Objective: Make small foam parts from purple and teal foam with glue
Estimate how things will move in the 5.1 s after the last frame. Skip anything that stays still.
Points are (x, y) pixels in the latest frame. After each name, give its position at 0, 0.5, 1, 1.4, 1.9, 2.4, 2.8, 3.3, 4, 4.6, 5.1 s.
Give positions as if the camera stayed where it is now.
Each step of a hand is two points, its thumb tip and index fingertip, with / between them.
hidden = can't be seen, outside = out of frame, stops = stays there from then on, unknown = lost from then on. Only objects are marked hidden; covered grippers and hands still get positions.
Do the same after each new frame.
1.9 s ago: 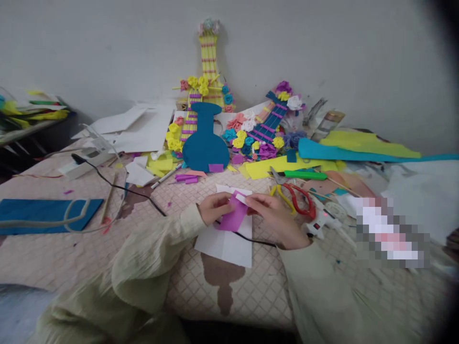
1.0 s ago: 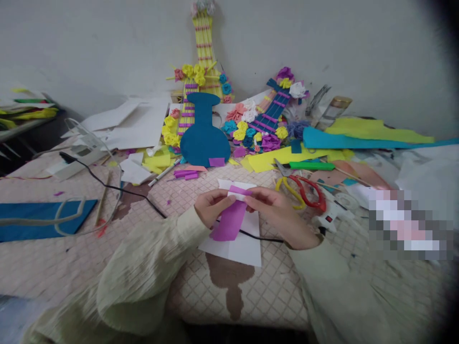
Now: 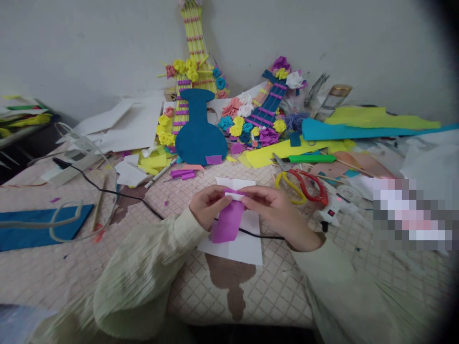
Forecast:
purple foam strip: (228, 219) (229, 219) (229, 218) (229, 219) (228, 221) (231, 221) (232, 217) (225, 216) (228, 218) (227, 218) (222, 211)
left hand: (233, 197)/(231, 194) (232, 197)/(234, 193) (231, 198)/(234, 192) (231, 198)/(233, 193) (230, 198)/(233, 193) (231, 201)/(234, 194) (221, 187)/(228, 191) (229, 196)/(226, 192) (234, 207)/(231, 196) (233, 204)/(232, 197) (230, 208)/(234, 202)
right hand: (243, 200)/(237, 193) (244, 199)/(238, 191) (246, 197)/(239, 190) (243, 199)/(238, 191) (239, 207)/(236, 194) (241, 201)/(238, 196) (244, 201)/(240, 196) (245, 204)/(236, 202) (237, 205)/(234, 198) (239, 204)/(237, 198) (238, 208)/(236, 201)

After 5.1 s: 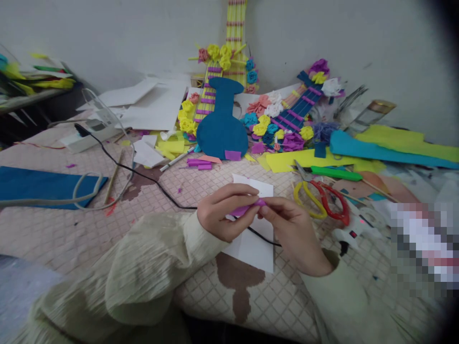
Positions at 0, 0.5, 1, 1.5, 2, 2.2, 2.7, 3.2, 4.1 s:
purple foam strip: (245, 209) (243, 213) (251, 217) (250, 218) (252, 221) (253, 221) (247, 218) (244, 207) (253, 201)
left hand: (256, 209)/(264, 203) (262, 214)/(266, 210) (262, 219)/(265, 217) (259, 220)/(265, 218) (261, 224)/(264, 223) (261, 224)/(263, 222) (261, 224)/(267, 212) (252, 194)/(247, 190) (262, 209)/(252, 210)
right hand: (261, 210)/(259, 202) (261, 211)/(261, 204) (263, 214)/(264, 206) (262, 214)/(262, 208) (261, 216)/(261, 210) (261, 216)/(262, 209) (262, 214)/(261, 206) (257, 209)/(257, 191) (274, 192)/(268, 191)

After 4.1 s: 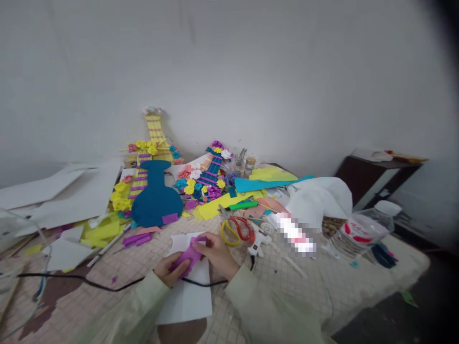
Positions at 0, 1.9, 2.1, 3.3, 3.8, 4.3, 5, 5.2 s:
purple foam strip: (189, 257) hidden (201, 232) (213, 226) stops
right hand: (193, 245)/(194, 244) (204, 235)/(201, 243) (199, 242)/(198, 248) (197, 252)/(191, 251) (197, 252)/(192, 251) (197, 255)/(191, 254) stops

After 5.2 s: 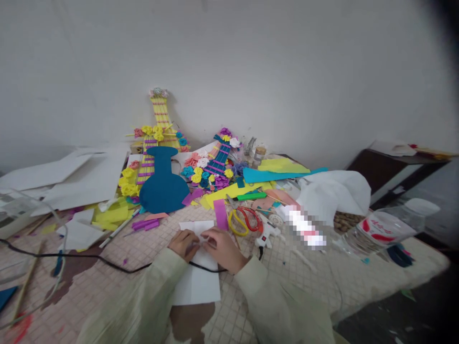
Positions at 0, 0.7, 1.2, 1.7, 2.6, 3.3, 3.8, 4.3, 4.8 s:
small white stick: (202, 239) hidden hidden hidden hidden hidden (193, 230) (195, 235) (197, 236)
small teal foam rectangle: hidden hidden hidden hidden (267, 206) (275, 204) (202, 234) (198, 234) (197, 236)
left hand: (196, 244)/(198, 243) (197, 246)/(198, 244) (197, 247)/(198, 245) (197, 247)/(198, 245) (197, 248)/(199, 246) (197, 247)/(198, 245) (189, 236)/(190, 231) (191, 239)/(192, 235) (196, 239)/(195, 237)

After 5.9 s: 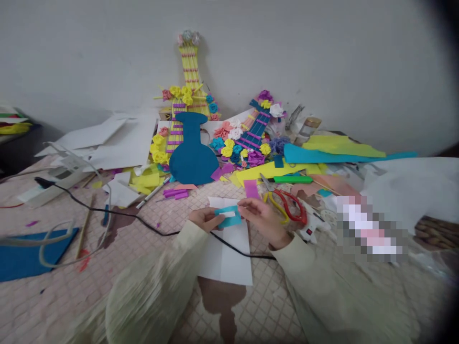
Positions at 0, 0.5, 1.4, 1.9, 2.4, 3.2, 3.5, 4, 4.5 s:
small white stick: (228, 215) (230, 217) (230, 216) (230, 216) (230, 215) (228, 224) (228, 226) (233, 217) (229, 209)
small teal foam rectangle: (229, 217) (230, 218) (230, 219) (230, 218) (232, 216) (225, 231) stops
left hand: (229, 215)/(225, 215) (230, 220)/(226, 217) (226, 215)/(226, 213) (225, 215)/(225, 212) (206, 210)/(205, 214) (203, 266)/(206, 266) (208, 223)/(212, 220) (214, 207)/(217, 206) (232, 208)/(231, 210)
right hand: (238, 211)/(238, 207) (234, 217)/(232, 214) (234, 217)/(231, 213) (234, 219)/(231, 210) (236, 216)/(234, 208) (232, 224)/(228, 212) (232, 225)/(228, 223) (238, 217)/(234, 215) (294, 206)/(290, 212)

